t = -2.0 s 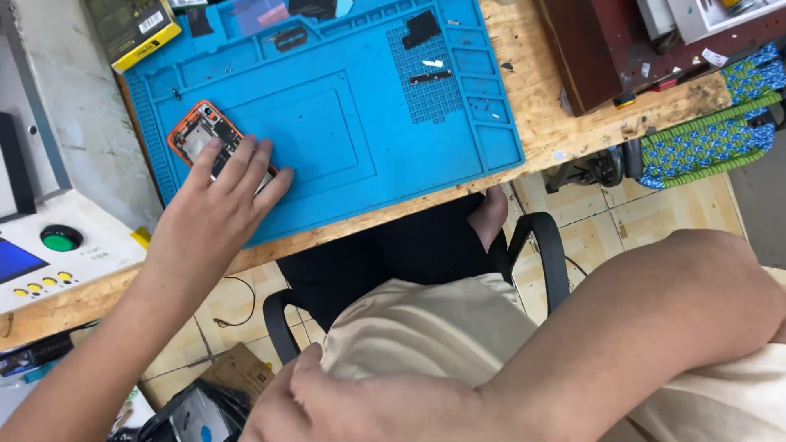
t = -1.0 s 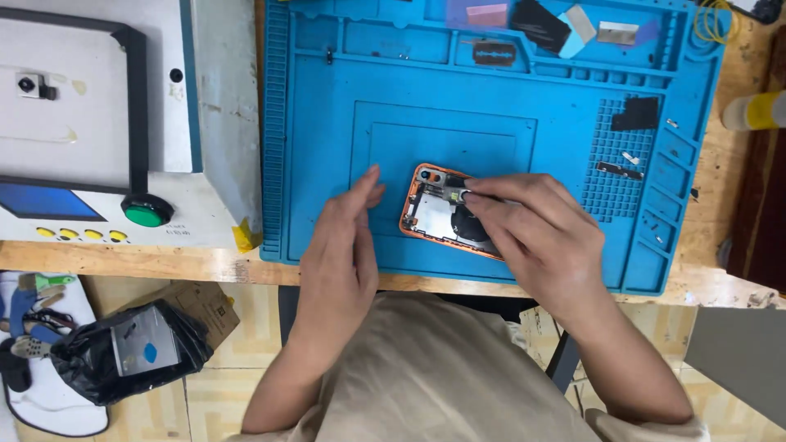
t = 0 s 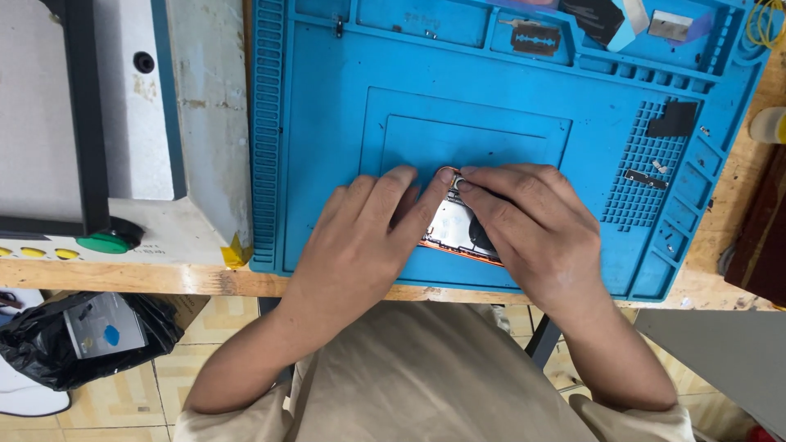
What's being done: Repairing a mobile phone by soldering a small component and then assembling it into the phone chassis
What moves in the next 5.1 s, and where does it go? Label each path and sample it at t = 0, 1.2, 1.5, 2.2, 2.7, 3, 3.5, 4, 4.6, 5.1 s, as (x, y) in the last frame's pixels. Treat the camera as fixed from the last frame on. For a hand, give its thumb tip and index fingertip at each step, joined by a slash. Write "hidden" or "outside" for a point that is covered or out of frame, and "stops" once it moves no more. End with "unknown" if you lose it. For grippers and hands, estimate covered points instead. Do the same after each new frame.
orange phone chassis: (481, 221) (491, 220) (489, 224) (482, 218) (478, 226) (478, 227) (487, 266) (473, 345) (461, 349) (459, 351)
rear camera module with yellow sticker: (454, 183) (456, 184) (458, 185) (453, 181) (455, 191) (452, 209) (521, 265) hidden hidden hidden
left hand: (418, 201)/(445, 171) (430, 205)/(444, 170) (430, 208)/(447, 174) (411, 204)/(440, 176) (399, 221)/(442, 176) (395, 247)/(388, 191) (477, 325)/(457, 257) (474, 404)/(471, 375) (484, 395)/(478, 375) (486, 384)/(480, 372)
right hand: (467, 205)/(460, 189) (492, 222)/(469, 183) (477, 221)/(467, 184) (471, 207)/(461, 179) (465, 284)/(497, 191) (468, 279)/(500, 199) (455, 317)/(560, 233) (521, 348)/(539, 319) (506, 353)/(524, 328) (497, 363)/(515, 341)

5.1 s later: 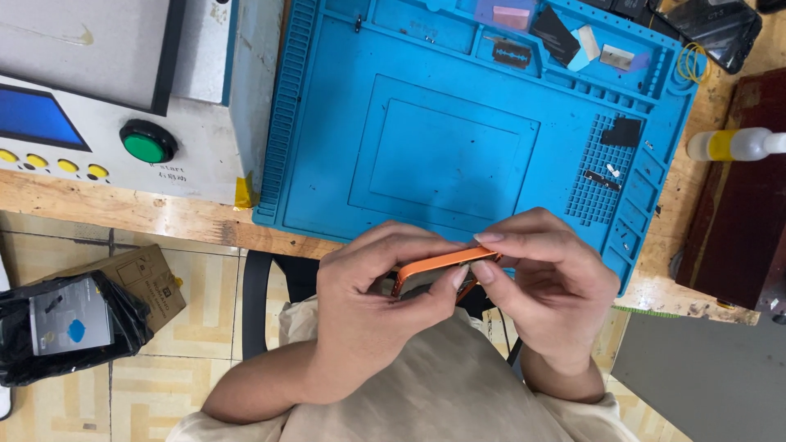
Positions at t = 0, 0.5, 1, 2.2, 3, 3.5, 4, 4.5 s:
orange phone chassis: (442, 275) (420, 285) (436, 275) (462, 182) (454, 203) (463, 201) stops
front camera assembly with flex cables: hidden hidden hidden hidden (212, 181) (435, 234) (430, 193) (410, 182)
left hand: (464, 269)/(459, 250) (475, 264)/(477, 241) (484, 255)/(482, 235) unknown
right hand: (473, 265)/(489, 243) (498, 263)/(510, 237) (503, 255)/(510, 225) (436, 258)/(503, 176) (483, 260)/(487, 174) (478, 245)/(472, 190) (452, 202)/(452, 193) (427, 187)/(426, 180)

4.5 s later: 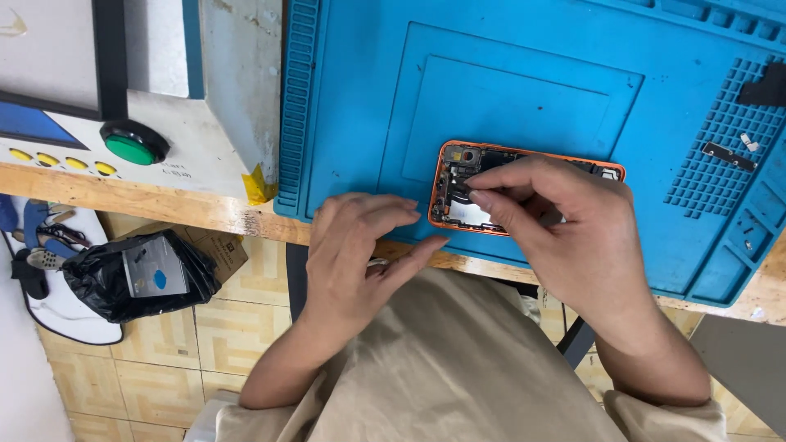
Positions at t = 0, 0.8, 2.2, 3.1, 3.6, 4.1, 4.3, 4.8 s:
front camera assembly with flex cables: (456, 184) (444, 183) (443, 179) (441, 178) (442, 169) (441, 169) stops
left hand: (444, 236)/(411, 213) (444, 226)/(411, 179) (436, 210)/(406, 172) (440, 201)/(402, 168) (432, 230)/(425, 219) (442, 233)/(443, 216) (438, 234)/(440, 218) (436, 229)/(433, 213)
right hand: (477, 194)/(476, 185) (469, 186)/(465, 171) (462, 183)/(457, 170) (470, 204)/(446, 182) (467, 192)/(449, 166) (465, 188)/(445, 165) (464, 191)/(446, 166) (462, 194)/(443, 170)

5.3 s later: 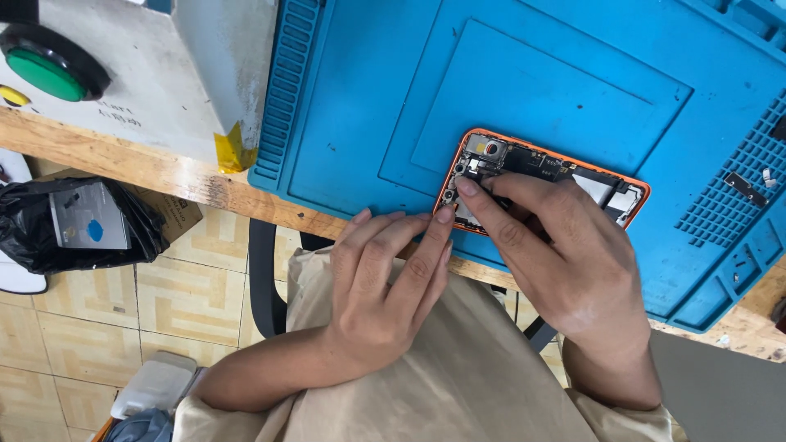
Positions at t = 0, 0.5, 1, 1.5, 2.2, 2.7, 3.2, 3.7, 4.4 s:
front camera assembly with flex cables: (458, 180) (453, 183) (456, 178) (462, 177) (474, 178) (485, 168) (480, 162) (468, 173) (473, 171)
left hand: (448, 241)/(446, 214) (441, 241)/(443, 214) (449, 246)/(442, 212) (464, 243)/(449, 207) (453, 205)/(441, 171) (475, 195)/(480, 162) (468, 193)/(467, 186) (459, 197)/(449, 179) (455, 203)/(442, 161)
right hand: (485, 210)/(467, 182) (470, 201)/(463, 181) (479, 201)/(465, 176) (485, 206)/(473, 175) (504, 212)/(482, 177) (509, 212)/(488, 168) (504, 206)/(486, 163) (485, 217)/(491, 172) (508, 220)/(482, 173)

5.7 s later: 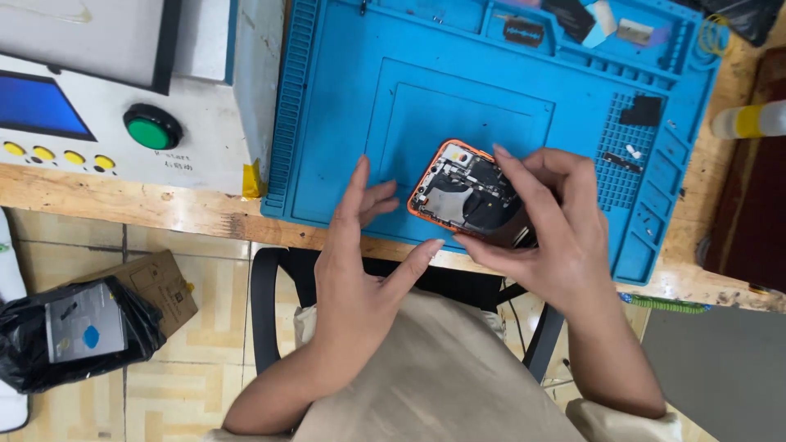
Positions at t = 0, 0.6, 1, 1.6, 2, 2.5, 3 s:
orange phone chassis: (474, 199) (470, 418) outside outside outside outside outside
rear camera module with yellow sticker: (458, 156) (503, 369) (516, 435) (507, 435) outside (510, 438) outside
front camera assembly with flex cables: (431, 179) (479, 420) outside outside outside outside outside
left hand: (437, 246)/(369, 165) outside/(477, 435) outside outside outside outside outside
right hand: (456, 234)/(504, 150) outside/(529, 420) outside outside outside outside outside

